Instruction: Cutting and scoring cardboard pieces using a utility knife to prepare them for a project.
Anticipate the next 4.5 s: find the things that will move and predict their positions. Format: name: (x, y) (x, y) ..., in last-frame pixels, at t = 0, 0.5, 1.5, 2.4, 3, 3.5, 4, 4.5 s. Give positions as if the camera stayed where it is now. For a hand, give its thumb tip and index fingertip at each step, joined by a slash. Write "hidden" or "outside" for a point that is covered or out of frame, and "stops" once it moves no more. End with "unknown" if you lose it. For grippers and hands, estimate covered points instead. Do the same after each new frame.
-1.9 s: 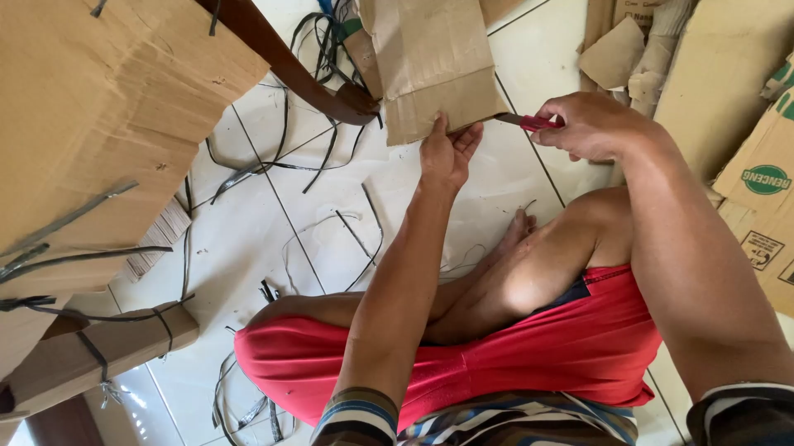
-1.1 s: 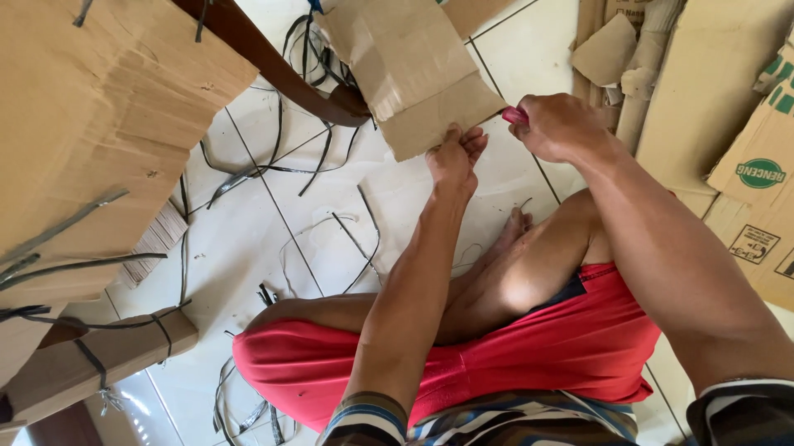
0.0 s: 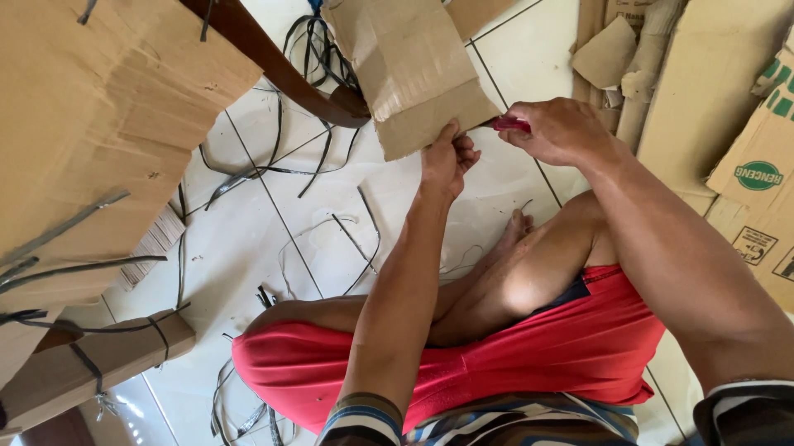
red utility knife: (509, 124) (517, 124) (516, 137) (520, 153) (515, 146) (489, 138) stops
Mie Sedaap cardboard piece: (409, 68) (405, 73) (412, 86) (414, 83) (412, 79) (414, 83) (415, 84) (419, 90)
left hand: (454, 121)/(465, 135) (441, 134)/(445, 152) (426, 153)/(426, 167) (446, 162)/(441, 164) (441, 146)/(448, 153) (447, 164)/(451, 163) (441, 151)/(455, 160) (444, 160)/(458, 171)
right hand: (510, 130)/(508, 126) (516, 134)/(515, 130) (514, 147)/(515, 135) (528, 165)/(523, 157) (516, 162)/(514, 148) (486, 152)/(490, 142) (484, 144)/(487, 140) (490, 152)/(490, 145)

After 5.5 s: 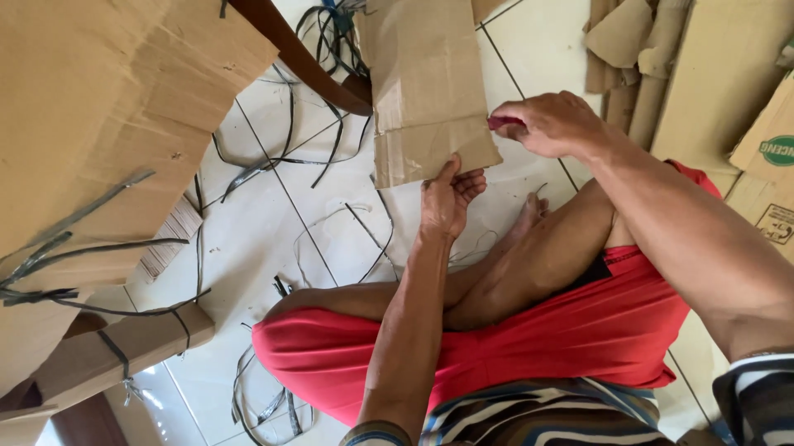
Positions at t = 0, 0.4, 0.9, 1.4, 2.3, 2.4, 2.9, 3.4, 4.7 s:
red utility knife: (502, 123) (509, 120) (509, 124) (501, 125) (509, 117) (508, 114) (514, 114) (511, 115) (527, 119)
left hand: (455, 157)/(471, 169) (454, 160)/(469, 170) (458, 164)/(468, 172) (413, 175)/(389, 195) (422, 153)/(420, 174) (424, 152)/(429, 167) (422, 157)/(435, 169) stops
right hand: (498, 132)/(494, 126) (508, 132)/(506, 125) (511, 134)/(509, 128) (502, 132)/(486, 117) (510, 127)/(502, 98) (510, 125)/(510, 115) (511, 124)/(514, 120) (510, 124)/(510, 120) (517, 127)/(521, 123)

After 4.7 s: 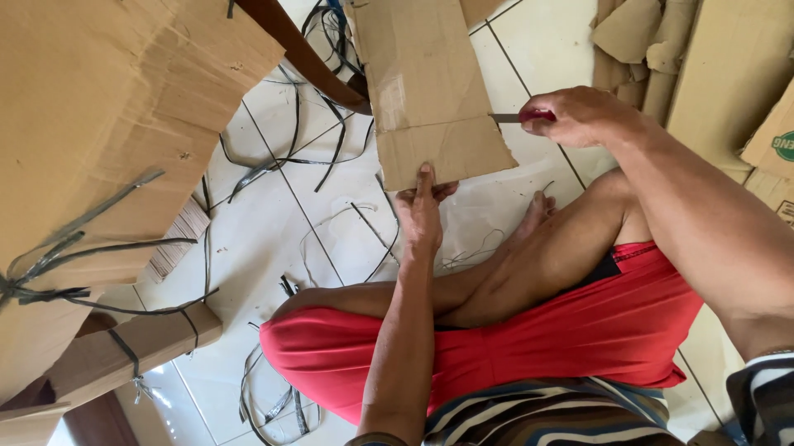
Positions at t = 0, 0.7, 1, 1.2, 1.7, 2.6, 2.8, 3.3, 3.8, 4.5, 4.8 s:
red utility knife: (531, 116) (532, 117) (531, 118) (530, 106) (505, 130) (495, 141) (495, 140) (508, 122) (478, 158) (481, 153) (481, 150)
left hand: (424, 161)/(437, 171) (418, 171)/(426, 176) (421, 170)/(417, 165) (420, 172)/(417, 173) (461, 153)/(439, 133) (429, 131)/(439, 140) (434, 138)/(439, 135) (443, 195)/(450, 201) (444, 191)/(437, 182) (418, 179)/(386, 187) (411, 163)/(397, 163)
right hand: (521, 125)/(524, 121) (527, 128)/(528, 123) (522, 129)/(526, 119) (525, 117)/(525, 108) (510, 141)/(501, 134) (497, 152)/(492, 145) (497, 150)/(492, 143) (508, 135)/(513, 128) (496, 162)/(468, 142) stops

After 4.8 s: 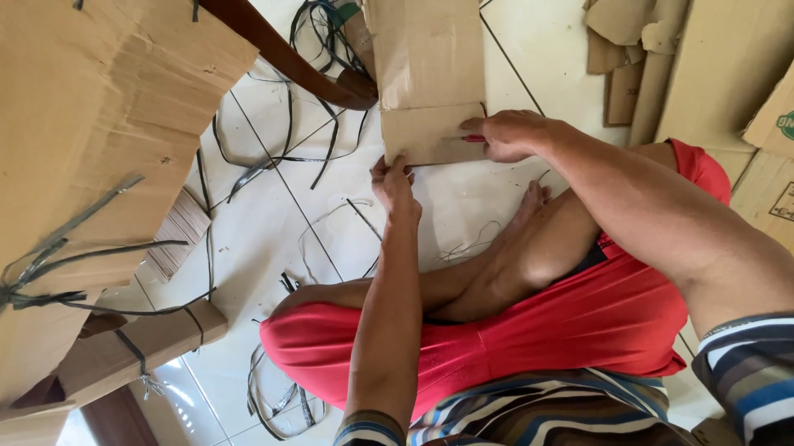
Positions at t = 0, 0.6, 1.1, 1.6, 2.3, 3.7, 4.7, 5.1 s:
red utility knife: (474, 139) (535, 90) (497, 107) (483, 99) (479, 91) (502, 97) stops
Mie Sedaap cardboard piece: (428, 69) (427, 67) (429, 73) (413, 78) (410, 74) (414, 82) (414, 84) (421, 84)
left hand: (405, 154)/(391, 154) (408, 143)/(413, 145) (419, 150)/(422, 150) (422, 147)/(425, 137) (423, 150)/(434, 141) (426, 149)/(439, 164) (428, 150)/(436, 180) (431, 153)/(442, 174)
right hand: (487, 148)/(464, 127) (542, 103)/(550, 112) (506, 117)/(488, 97) (477, 115)/(468, 87) (473, 107)/(464, 88) (495, 102)/(490, 100) (503, 105)/(496, 91) (491, 103)/(488, 92)

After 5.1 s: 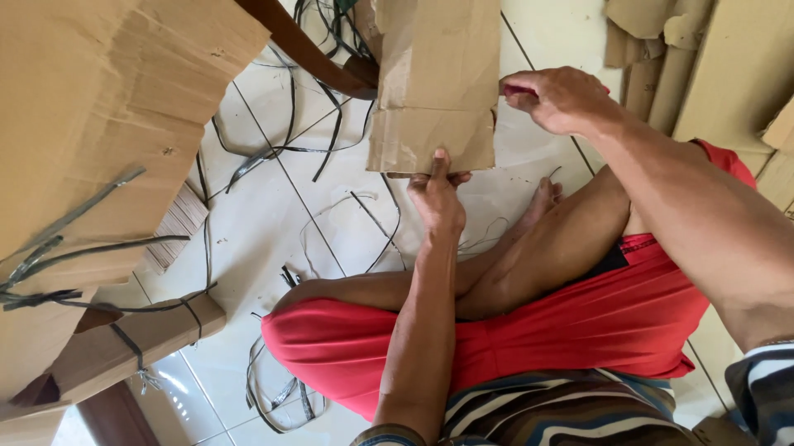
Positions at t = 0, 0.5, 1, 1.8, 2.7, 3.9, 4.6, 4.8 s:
red utility knife: (516, 90) (526, 97) (521, 83) (528, 82) (539, 47) outside outside outside
Mie Sedaap cardboard piece: (437, 77) (426, 76) (437, 81) (431, 85) (432, 86) (523, 65) (554, 49) (562, 41)
left hand: (442, 148)/(453, 170) (427, 147)/(430, 146) (446, 153)/(459, 171) (434, 160)/(448, 176) (446, 177)/(455, 215) (505, 195)/(475, 167) outside outside
right hand: (507, 98)/(503, 86) (518, 110)/(512, 93) (513, 91)/(508, 78) (516, 90)/(513, 73) (510, 47)/(524, 63) (612, 19)/outside (675, 13)/outside outside

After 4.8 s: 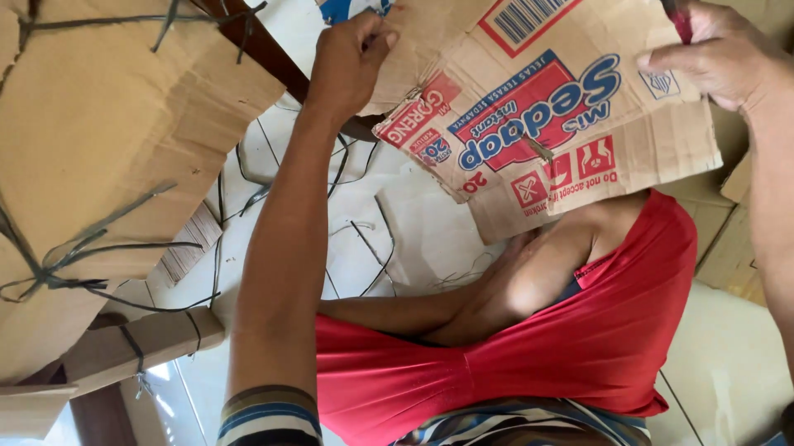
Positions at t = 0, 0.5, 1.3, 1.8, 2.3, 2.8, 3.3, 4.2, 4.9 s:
red utility knife: (681, 22) (601, 49) (414, 118) (399, 110) (411, 125) (412, 132) (396, 146) (380, 147) (375, 158)
Mie Sedaap cardboard piece: (540, 99) (451, 136) (437, 140) (439, 140) (445, 142) (438, 158) (431, 164) (436, 164) (426, 169)
left hand: (393, 33)/(387, 51) (374, 81)/(390, 57) (360, 121)/(379, 66) (359, 120)/(382, 64) (368, 132)/(390, 75) (372, 137)/(397, 74) (366, 166)/(334, 118) (356, 157)/(364, 159) (351, 170)/(358, 170)
right hand: (642, 70)/(638, 27) (597, 60)/(594, 60) (423, 129)/(428, 118) (404, 120)/(415, 117) (417, 135)/(429, 133) (420, 140)/(424, 127) (404, 156)/(410, 153) (384, 155)/(386, 153) (383, 162)/(386, 164)

